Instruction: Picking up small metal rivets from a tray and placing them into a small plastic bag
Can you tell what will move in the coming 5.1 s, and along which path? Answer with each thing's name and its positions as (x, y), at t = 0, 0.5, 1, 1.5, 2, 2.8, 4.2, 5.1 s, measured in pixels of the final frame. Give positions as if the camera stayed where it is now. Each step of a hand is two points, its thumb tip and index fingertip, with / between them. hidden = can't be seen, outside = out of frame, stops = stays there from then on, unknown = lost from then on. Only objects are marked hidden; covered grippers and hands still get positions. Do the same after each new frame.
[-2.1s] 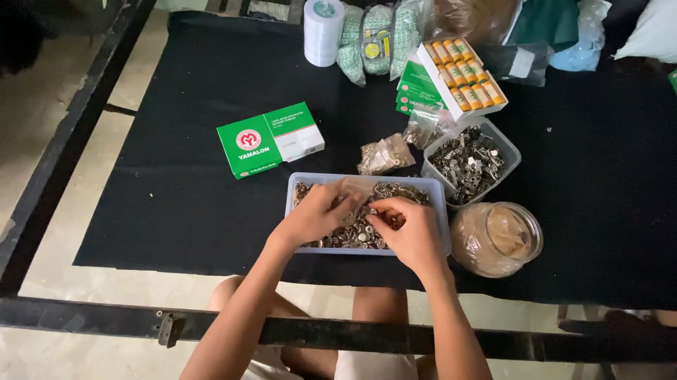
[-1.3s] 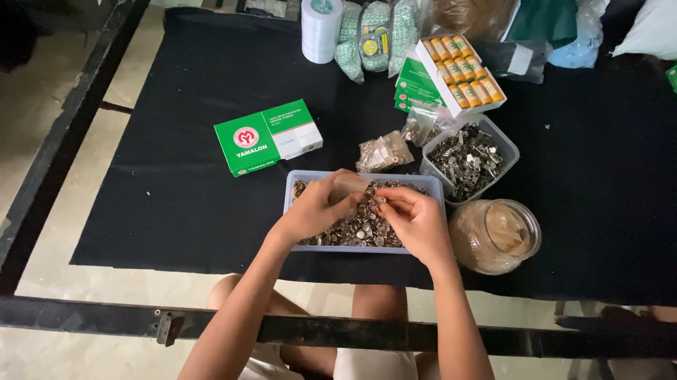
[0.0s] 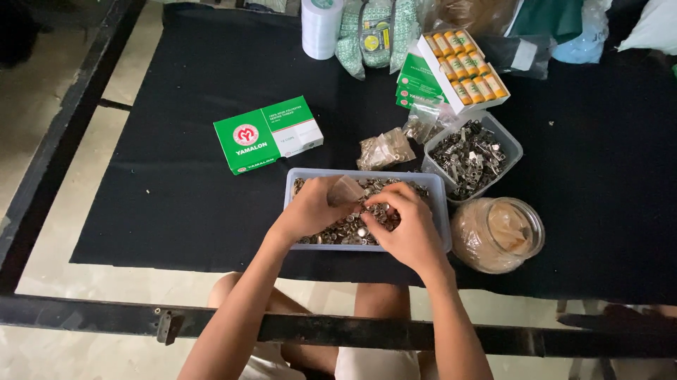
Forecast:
small clear plastic bag: (346, 191) (345, 188) (352, 198) (350, 204) (354, 206) (356, 184) (351, 192) (350, 198)
left hand: (356, 209)/(351, 202) (361, 205)/(365, 194) (369, 211)/(374, 208) (369, 216)/(368, 201) (372, 223)/(368, 209) (360, 185)/(364, 188) (367, 195)/(368, 191) (354, 173)/(376, 189)
right hand: (365, 214)/(367, 207) (373, 205)/(370, 202) (381, 195)/(380, 195) (372, 202)/(370, 203) (366, 209)/(366, 210) (365, 212)/(367, 197) (376, 208)/(372, 188) (385, 193)/(386, 188)

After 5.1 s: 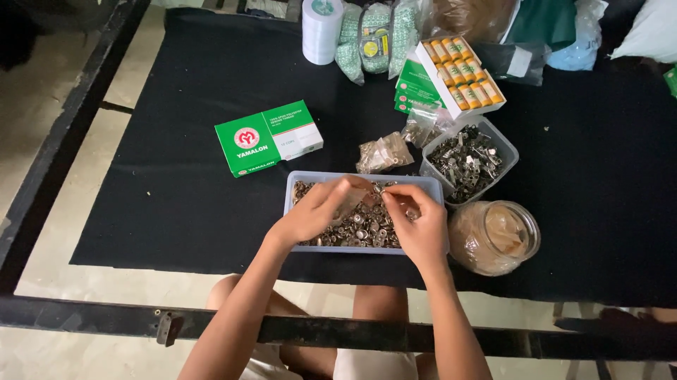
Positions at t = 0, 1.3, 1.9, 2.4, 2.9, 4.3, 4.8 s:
small clear plastic bag: (350, 199) (355, 203) (355, 204) (347, 186) (354, 202) (341, 198) (342, 200)
left hand: (354, 175)/(375, 191) (372, 203)/(380, 188) (376, 210)/(378, 205) (357, 192)/(341, 188) (359, 190)/(353, 199) (358, 200)/(369, 188) (357, 207)/(369, 188)
right hand: (384, 195)/(385, 191) (362, 211)/(363, 206) (361, 216)/(358, 216) (384, 206)/(382, 196) (353, 226)/(367, 197) (380, 203)/(370, 193) (372, 202)/(371, 193)

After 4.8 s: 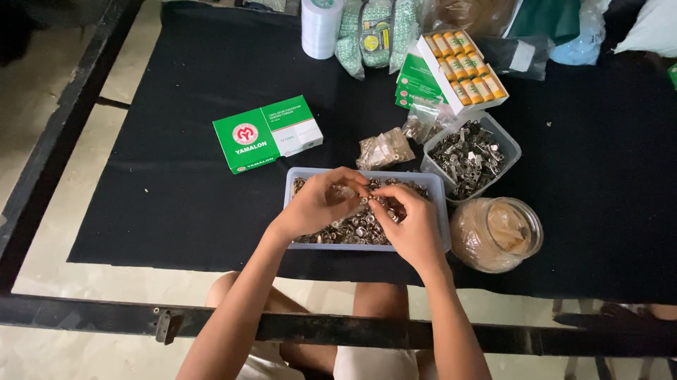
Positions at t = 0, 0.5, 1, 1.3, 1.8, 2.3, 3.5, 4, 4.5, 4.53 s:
small clear plastic bag: (343, 197) (347, 204) (347, 205) (349, 211) (351, 209) (354, 205) (353, 193) stops
left hand: (358, 205)/(370, 185) (359, 187)/(371, 175) (350, 202)/(376, 175) (349, 226)/(386, 176) (357, 222)/(383, 177) (361, 223)/(376, 170) (360, 218)/(349, 211) (358, 210)/(347, 211) stops
right hand: (373, 200)/(372, 190) (378, 192)/(370, 183) (366, 204)/(359, 191) (360, 215)/(357, 214) (361, 211)/(354, 206) (361, 212)/(361, 211) (374, 213)/(370, 202) (384, 209)/(373, 198) (379, 212)/(369, 196) (378, 211)/(370, 196)

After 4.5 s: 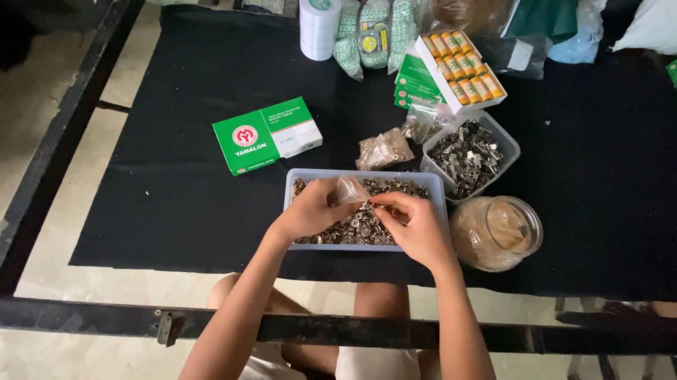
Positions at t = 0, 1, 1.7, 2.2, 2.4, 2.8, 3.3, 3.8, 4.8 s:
small clear plastic bag: (350, 191) (351, 198) (356, 202) (355, 194) (351, 184) (351, 185) (353, 187) (348, 179) (363, 159)
left hand: (359, 207)/(349, 208) (362, 214)/(369, 200) (361, 218)/(364, 188) (364, 216)/(362, 181) (362, 202)/(348, 184) (359, 197)/(346, 192) (358, 200)/(351, 200) (353, 193)/(345, 167) (364, 162)/(369, 174)
right hand: (378, 211)/(369, 196) (374, 212)/(369, 201) (382, 205)/(377, 199) (380, 202)/(373, 194) (381, 200)/(373, 194) (367, 219)/(371, 200) (377, 208)/(371, 200) (377, 208)/(371, 195) (361, 215)/(368, 181)

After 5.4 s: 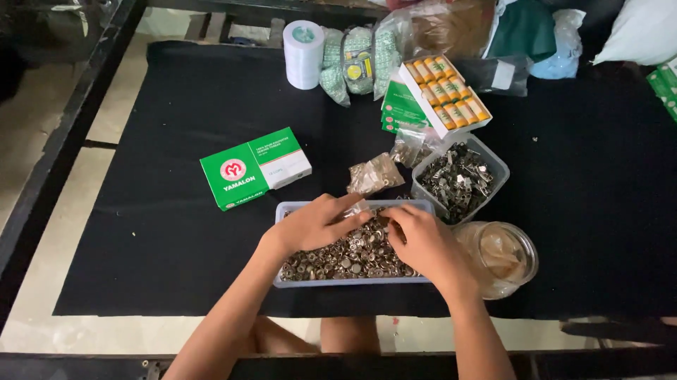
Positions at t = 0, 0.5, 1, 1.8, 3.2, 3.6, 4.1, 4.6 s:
small clear plastic bag: (354, 210) (354, 219) (350, 226) stops
left hand: (368, 212)/(358, 224) (363, 228)/(363, 213) (366, 238)/(359, 219) (356, 245)/(357, 223) (350, 249)/(358, 226) (341, 241)/(355, 224) (333, 234)/(358, 228) (332, 237)/(352, 223)
right hand: (390, 226)/(383, 218) (367, 242)/(367, 222) (373, 235)/(369, 220) (373, 244)/(368, 226) (369, 238)/(365, 223) (368, 237)/(364, 223) (369, 235)/(363, 225) (375, 231)/(367, 218)

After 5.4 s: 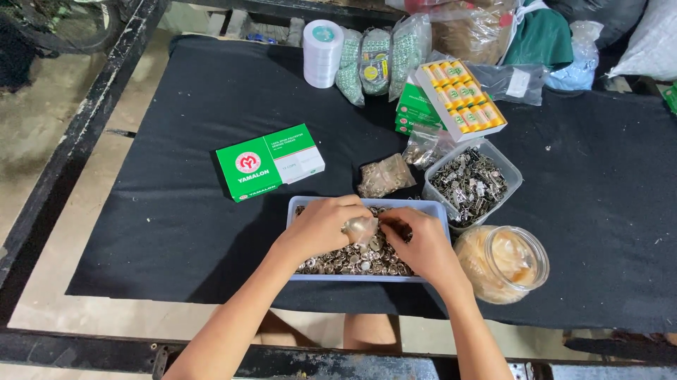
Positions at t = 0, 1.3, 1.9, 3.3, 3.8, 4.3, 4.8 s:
small clear plastic bag: (360, 229) (357, 225) (356, 228) (356, 228) (355, 206) (357, 211) (354, 214)
left hand: (343, 231)/(368, 223) (369, 238)/(368, 223) (366, 235)/(367, 228) (368, 244)/(375, 212) (360, 209)/(367, 206) (365, 209)/(374, 212) (363, 218)/(370, 213)
right hand: (384, 225)/(378, 215) (387, 245)/(386, 225) (382, 237)/(378, 226) (370, 233)/(365, 232) (378, 235)/(384, 216) (386, 230)/(376, 225) (384, 227)/(379, 215)

